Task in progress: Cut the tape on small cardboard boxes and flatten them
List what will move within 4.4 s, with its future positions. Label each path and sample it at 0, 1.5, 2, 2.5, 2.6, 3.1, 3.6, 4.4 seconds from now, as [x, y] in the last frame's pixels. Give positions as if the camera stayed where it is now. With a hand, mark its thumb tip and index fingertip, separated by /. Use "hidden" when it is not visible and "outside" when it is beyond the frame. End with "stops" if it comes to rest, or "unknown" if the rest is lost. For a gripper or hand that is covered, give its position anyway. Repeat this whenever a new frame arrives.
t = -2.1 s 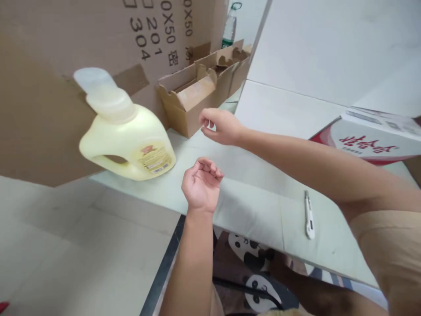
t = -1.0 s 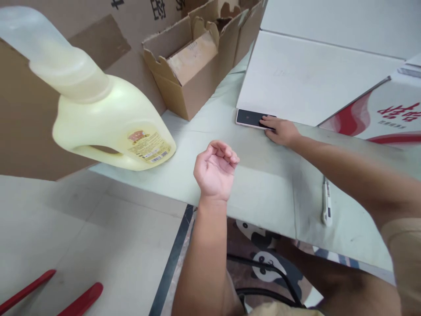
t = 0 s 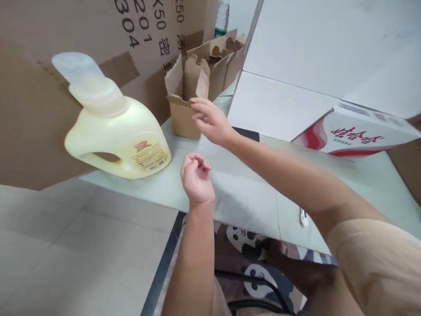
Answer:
small taped cardboard box: [187, 98] [294, 183] [282, 183] [294, 143] [301, 152] [305, 173] [300, 173] [303, 174]
white utility knife: [303, 217] [303, 217] [303, 217] [303, 217] [303, 217] [303, 217] [308, 200] outside
left hand: [195, 159]/[200, 163] [268, 159]/[253, 149] [248, 160]/[254, 156] [250, 154]/[251, 162] [257, 155]/[258, 166] [272, 166]/[258, 154] [290, 179]/[283, 167] [290, 179]/[288, 168]
right hand: [197, 120]/[186, 110] [325, 213]/[323, 198] [326, 208]/[324, 187] [312, 221]/[304, 196] [318, 223]/[319, 197] [312, 214]/[308, 195] [300, 200]/[302, 187] [404, 216]/[348, 199]

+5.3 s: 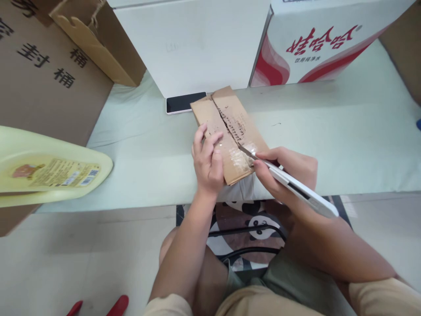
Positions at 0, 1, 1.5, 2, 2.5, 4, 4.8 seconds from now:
small taped cardboard box: [230, 134] [229, 135] [231, 134] [231, 134] [231, 134] [233, 136] [239, 128]
white utility knife: [293, 184] [302, 182] [314, 177] [308, 184] [308, 185] [337, 182] [293, 164]
left hand: [217, 151]/[223, 135] [218, 152]/[223, 136] [219, 153]/[223, 136] [219, 152]/[223, 136] [219, 152]/[223, 135] [220, 152]/[223, 135] [241, 176]/[222, 129]
right hand: [254, 161]/[253, 164] [258, 160]/[259, 166] [269, 162]/[270, 168] [263, 167]/[264, 173] [266, 167]/[263, 171] [310, 164]/[297, 168] [277, 155]/[277, 145]

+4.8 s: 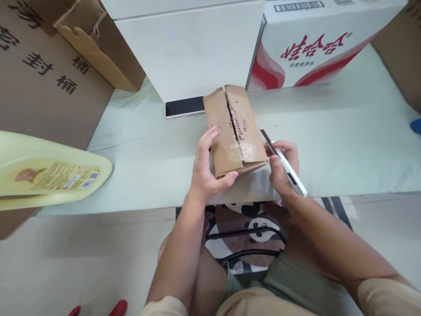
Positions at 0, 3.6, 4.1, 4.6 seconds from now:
small taped cardboard box: [234, 132] [243, 199] stops
white utility knife: [286, 167] [271, 133] stops
right hand: [272, 158]/[272, 148] [281, 153]/[265, 151] [279, 152]/[264, 149] [276, 151]/[264, 150]

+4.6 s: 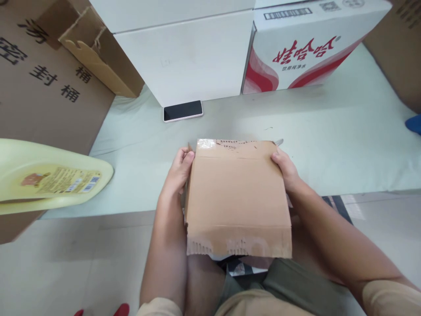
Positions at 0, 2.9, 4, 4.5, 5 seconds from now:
small taped cardboard box: [238, 197] [214, 196] [240, 207] [224, 182] [221, 138]
left hand: [192, 149]/[193, 157] [170, 150]/[177, 156] [196, 158]/[209, 160] [176, 151]/[176, 157] [179, 140]/[179, 141]
right hand: [268, 152]/[259, 151] [266, 146]/[262, 145] [272, 149]/[275, 149] [290, 145]/[286, 141] [243, 181]/[232, 166]

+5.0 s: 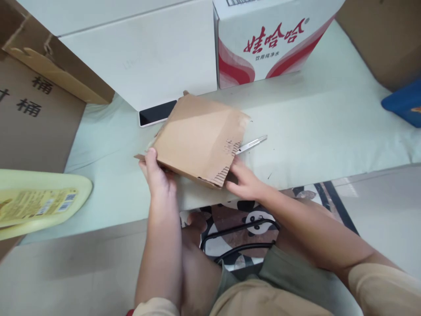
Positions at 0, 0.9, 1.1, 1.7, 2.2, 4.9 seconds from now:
small taped cardboard box: [197, 140] [200, 143] [202, 136] [199, 140] [202, 144] [186, 128]
right hand: [223, 182]/[211, 169] [223, 169]/[224, 176] [219, 173]/[223, 180] [261, 132]/[263, 127] [257, 133]/[257, 129] [224, 164]/[223, 159]

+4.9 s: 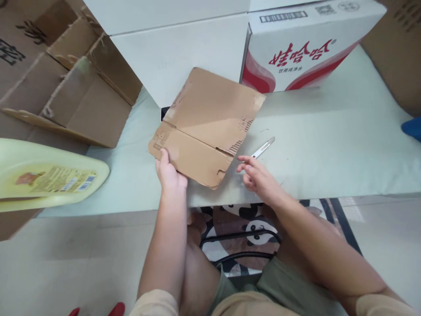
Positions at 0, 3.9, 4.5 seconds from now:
small taped cardboard box: [206, 127] [329, 54] [329, 54]
open cardboard box with scalloped flaps: [69, 101] [69, 101] [92, 110]
left hand: [161, 147]/[163, 143] [144, 158]/[147, 164] [108, 168]/[110, 174]
right hand: [241, 165]/[238, 160] [282, 77]/[283, 71] [79, 126]/[90, 128]

